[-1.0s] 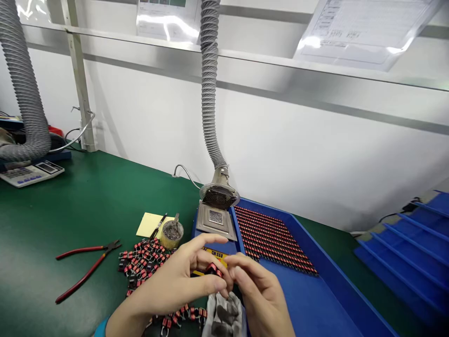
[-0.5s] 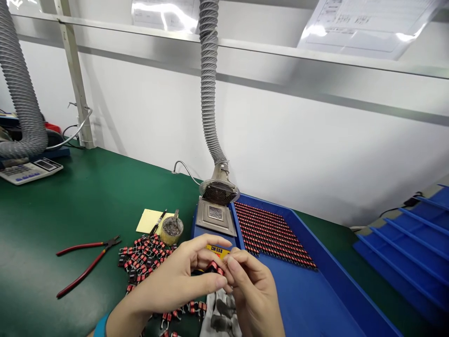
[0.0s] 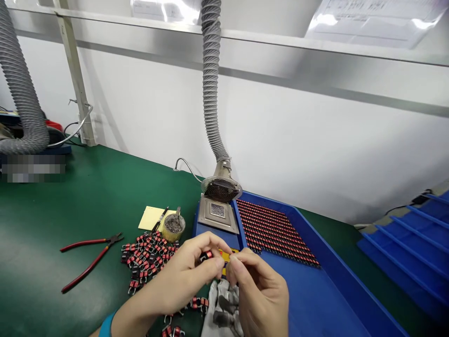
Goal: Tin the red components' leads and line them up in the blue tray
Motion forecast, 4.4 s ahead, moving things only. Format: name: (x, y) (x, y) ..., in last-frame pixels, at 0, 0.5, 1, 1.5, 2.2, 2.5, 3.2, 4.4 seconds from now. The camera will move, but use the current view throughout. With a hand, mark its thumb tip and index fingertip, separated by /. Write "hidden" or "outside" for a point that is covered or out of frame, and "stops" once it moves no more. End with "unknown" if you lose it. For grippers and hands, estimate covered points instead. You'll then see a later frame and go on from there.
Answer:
red and black coil component with metal leads: (206, 256) (201, 254) (200, 252) (208, 263) hidden hidden hidden (205, 270)
left hand: (227, 257)/(231, 256) (225, 251)/(221, 264) (224, 248)/(220, 262) (225, 262)/(226, 277) (224, 267)/(230, 279) (226, 267)/(232, 280) (228, 270)/(231, 280) (225, 265)/(226, 281)
right hand: (230, 256)/(225, 264) (224, 257)/(222, 264) (220, 277)/(215, 286) (231, 261)/(225, 273) (250, 262)/(243, 293) (235, 269)/(228, 277) (246, 262)/(243, 303) (267, 258)/(263, 268)

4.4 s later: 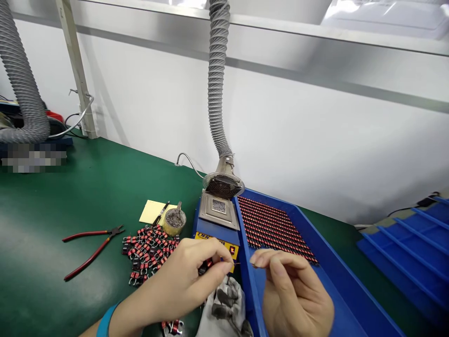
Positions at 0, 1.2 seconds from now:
red and black coil component with metal leads: (206, 266) (205, 251)
left hand: (227, 262)/(227, 277) (204, 230)/(206, 222)
right hand: (271, 256)/(267, 266) (211, 248)/(208, 242)

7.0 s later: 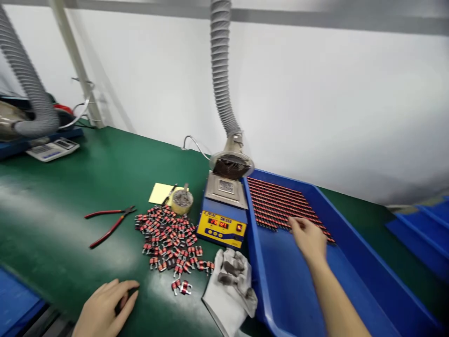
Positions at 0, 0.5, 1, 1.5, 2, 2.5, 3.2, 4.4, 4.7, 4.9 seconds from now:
red and black coil component with metal leads: hidden hidden hidden (243, 226) (216, 226) (236, 238) (230, 241) (209, 229) (212, 237) hidden
left hand: (137, 294)/(138, 288) (141, 259)/(148, 247) (158, 235)/(162, 228) (245, 228)/(247, 204) (197, 184)/(200, 193) (249, 254)/(250, 209) (242, 263)/(245, 210) (231, 227)/(233, 240) (231, 232)/(237, 244) (235, 238)/(240, 249)

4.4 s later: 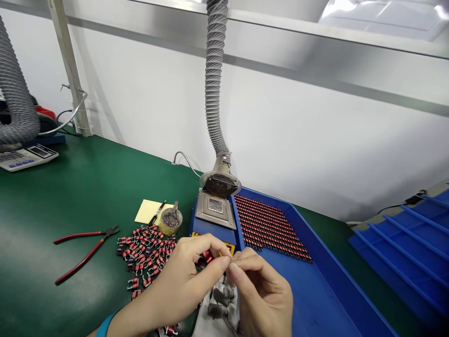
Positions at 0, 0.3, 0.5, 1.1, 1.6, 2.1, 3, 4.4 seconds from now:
red and black coil component with metal leads: (205, 257) (208, 268) hidden hidden hidden hidden hidden (220, 249)
left hand: (227, 256)/(229, 271) (227, 261)/(233, 274) (232, 269)/(236, 280) (233, 270)/(239, 283) (234, 273)/(239, 284) (236, 276)/(240, 285) (237, 268)/(243, 284) (234, 260)/(239, 235)
right hand: (231, 265)/(231, 277) (242, 274)/(237, 266) (242, 266)/(238, 287) (261, 267)/(252, 302) (263, 266)/(252, 302) (266, 272)/(253, 311) (239, 273)/(242, 272) (227, 254)/(226, 243)

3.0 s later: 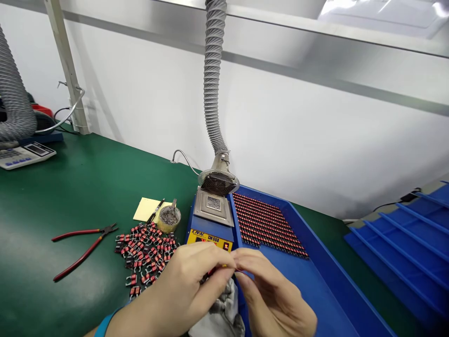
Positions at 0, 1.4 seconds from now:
left hand: (232, 263)/(239, 278) (230, 255)/(235, 231)
right hand: (235, 268)/(237, 266) (224, 250)/(223, 238)

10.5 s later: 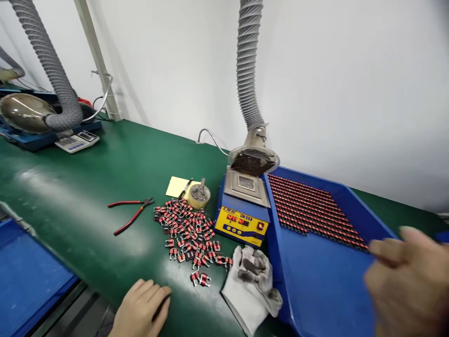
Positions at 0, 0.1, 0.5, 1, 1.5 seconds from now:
red and black coil component with metal leads: (170, 243) (170, 243) (170, 243) (204, 243) (296, 243)
left hand: (163, 295)/(171, 294) (165, 292)/(172, 291) (170, 261)/(176, 248) (204, 257)/(205, 248) (309, 264)/(312, 247)

